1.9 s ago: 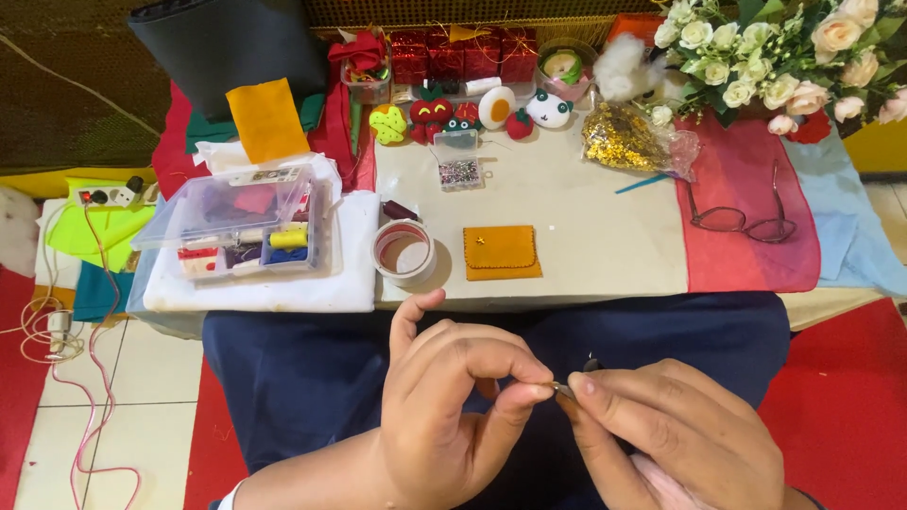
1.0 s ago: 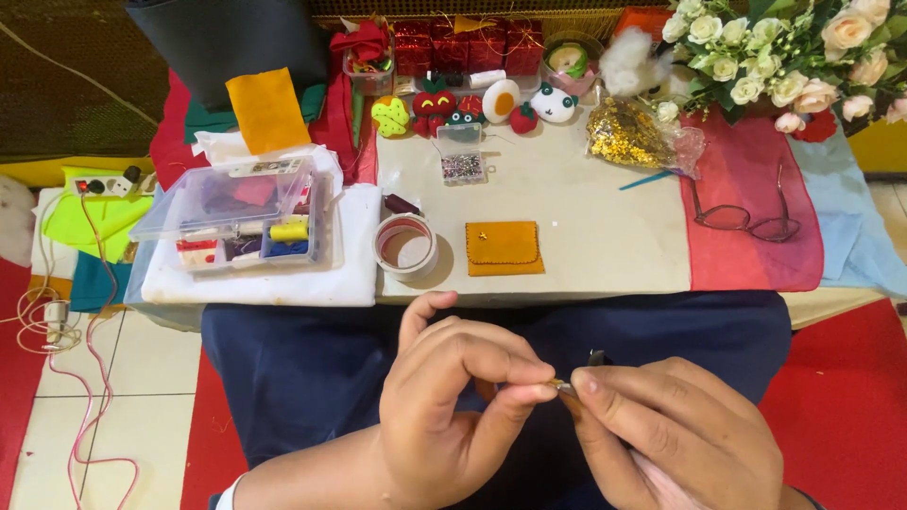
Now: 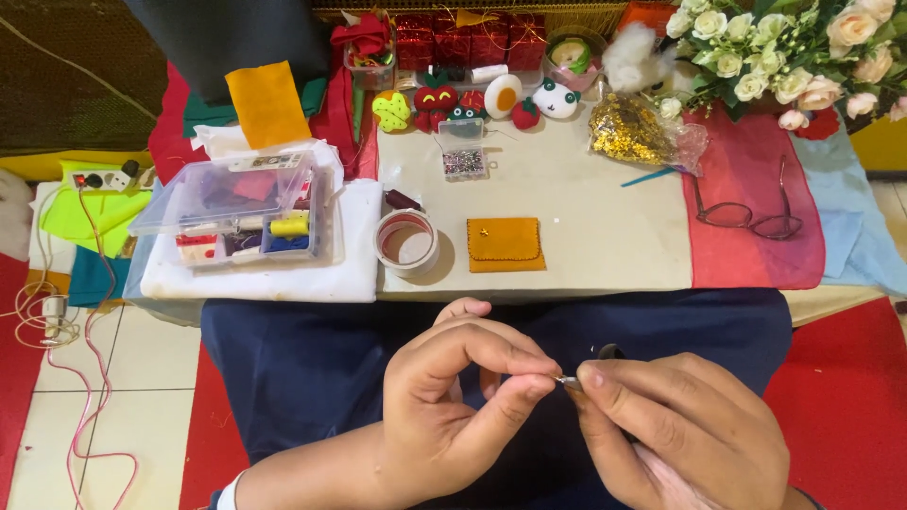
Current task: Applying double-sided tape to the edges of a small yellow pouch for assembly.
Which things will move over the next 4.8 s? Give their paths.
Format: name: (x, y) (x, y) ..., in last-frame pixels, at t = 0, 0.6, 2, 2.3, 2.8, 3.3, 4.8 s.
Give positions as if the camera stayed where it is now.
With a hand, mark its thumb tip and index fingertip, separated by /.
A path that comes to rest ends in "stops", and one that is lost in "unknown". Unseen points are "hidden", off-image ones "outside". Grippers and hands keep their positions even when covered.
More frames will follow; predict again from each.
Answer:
small black-handled scissors: (595, 363) hidden (583, 240) stops
small gold sequin: (558, 378) (552, 362) (593, 371) (592, 376) (553, 270) (536, 223) hidden
left hand: (548, 377)/(535, 378) (538, 362)/(534, 365) (594, 382)/(588, 352) (593, 384)/(586, 369) (500, 254)/(502, 246) (529, 299)/(522, 297) (527, 285)/(520, 290)
right hand: (582, 393)/(589, 374) (598, 313)/(611, 309) (598, 383)/(613, 362) (588, 381)/(605, 363) (590, 259)/(596, 262) (545, 229)/(547, 222) (552, 237)/(549, 233)

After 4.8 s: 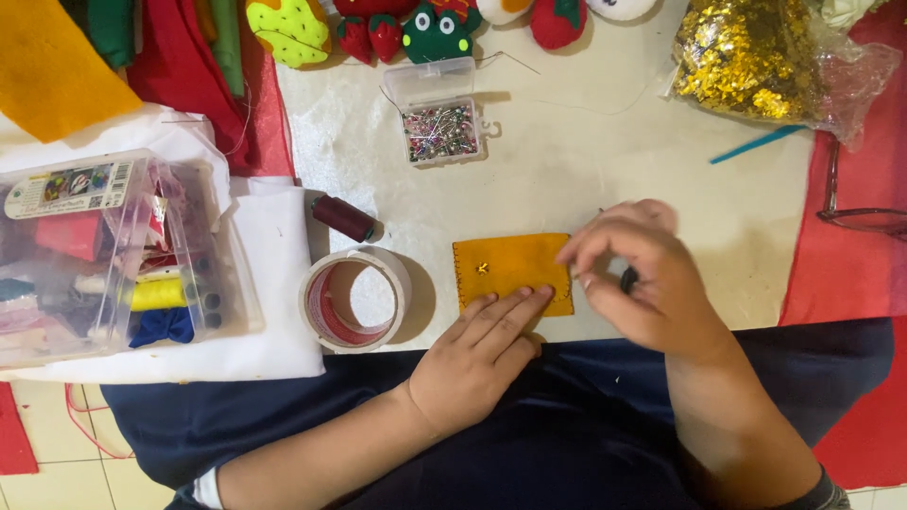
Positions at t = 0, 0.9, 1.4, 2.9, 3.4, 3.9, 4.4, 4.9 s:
left hand: (541, 344)/(529, 345) (542, 342)/(526, 344) (539, 339)/(526, 343) (539, 339)/(525, 343) (543, 342)/(528, 344) (536, 335)/(527, 343) (539, 344)/(526, 348) (498, 354)/(494, 351)
right hand: (585, 279)/(582, 281) (580, 265)/(582, 262) (546, 251)/(556, 255) (566, 264)/(553, 270) (561, 266)/(549, 268) (560, 272)/(541, 268) (579, 274)/(547, 268) (598, 293)/(557, 266)

